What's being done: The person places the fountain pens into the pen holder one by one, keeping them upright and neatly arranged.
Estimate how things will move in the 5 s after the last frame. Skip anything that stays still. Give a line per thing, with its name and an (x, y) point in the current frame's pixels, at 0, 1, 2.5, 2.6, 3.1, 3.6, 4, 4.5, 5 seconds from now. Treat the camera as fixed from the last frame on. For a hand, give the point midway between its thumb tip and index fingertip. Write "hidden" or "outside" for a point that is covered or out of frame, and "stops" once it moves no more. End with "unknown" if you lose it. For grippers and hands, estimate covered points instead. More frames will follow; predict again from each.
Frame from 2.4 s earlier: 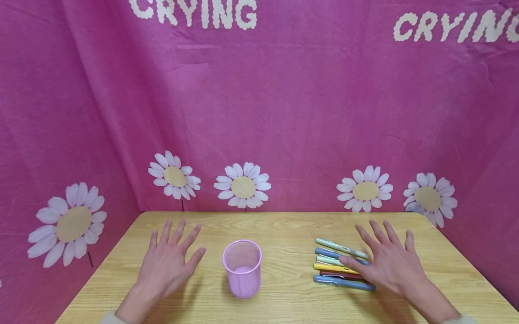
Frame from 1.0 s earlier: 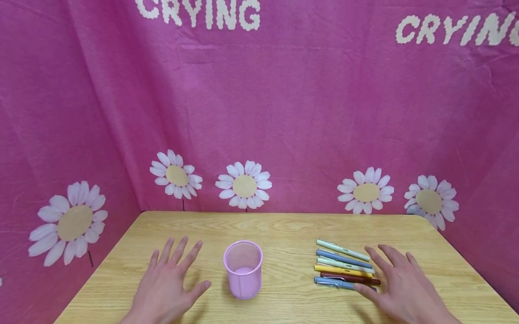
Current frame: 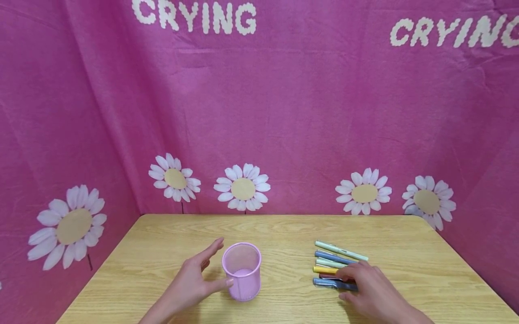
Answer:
right hand: (336, 283) (335, 287) (337, 289) (337, 289) (336, 289) (337, 289) (335, 288) (332, 278) (328, 270)

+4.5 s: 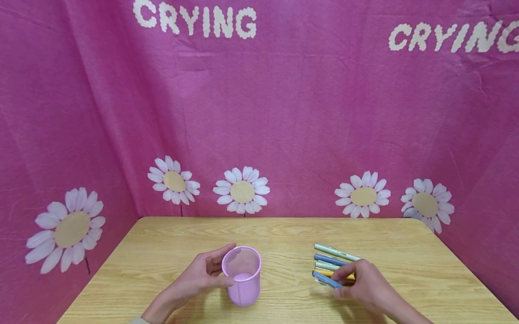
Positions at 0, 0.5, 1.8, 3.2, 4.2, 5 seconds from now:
blue-gray fountain pen: (340, 287) (336, 280) (308, 261) (273, 240) (249, 240) (244, 251)
right hand: (332, 281) (327, 273) (304, 253) (273, 232) (251, 233) (247, 242)

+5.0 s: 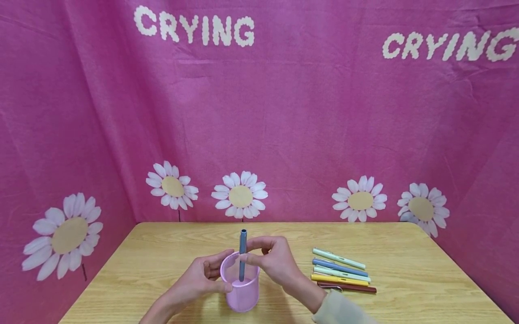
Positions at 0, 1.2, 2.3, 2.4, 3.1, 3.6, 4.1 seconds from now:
blue-gray fountain pen: (242, 256) (241, 264) (233, 273) stops
right hand: (245, 246) (242, 257) (245, 256) (248, 256) (286, 265) (308, 273) (326, 282)

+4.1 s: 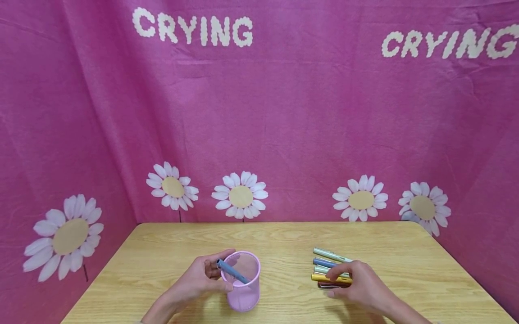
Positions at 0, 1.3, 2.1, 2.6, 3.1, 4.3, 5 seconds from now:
dark red fountain pen: (342, 285) (348, 286) (347, 292) stops
right hand: (326, 282) (337, 283) (338, 289) (340, 291) (340, 292) (339, 293) (337, 288)

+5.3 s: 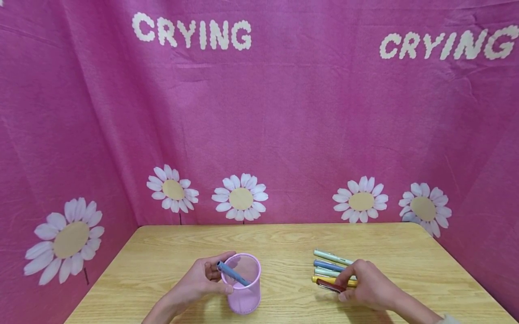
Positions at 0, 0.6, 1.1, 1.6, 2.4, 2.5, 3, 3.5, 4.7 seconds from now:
dark red fountain pen: (344, 291) (341, 288) (336, 284) (329, 282) (317, 272) (315, 272) (302, 266) (290, 257) (258, 244)
right hand: (336, 287) (333, 283) (328, 277) (322, 273) (312, 263) (311, 262) (300, 256) (289, 249) (259, 236)

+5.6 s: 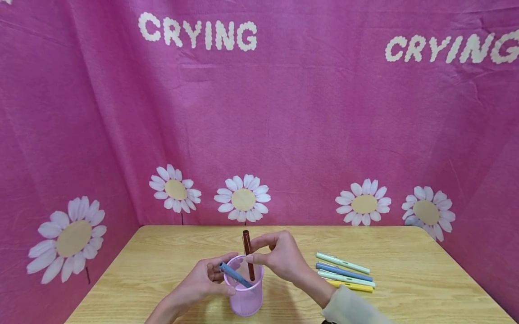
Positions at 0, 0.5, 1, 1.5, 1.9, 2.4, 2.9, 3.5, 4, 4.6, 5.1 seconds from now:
dark red fountain pen: (249, 256) (247, 262) (245, 265) (238, 272) stops
right hand: (249, 249) (246, 255) (245, 260) (247, 256) (268, 254) (302, 268) (322, 279) (333, 283) (334, 283) (335, 286) (338, 289)

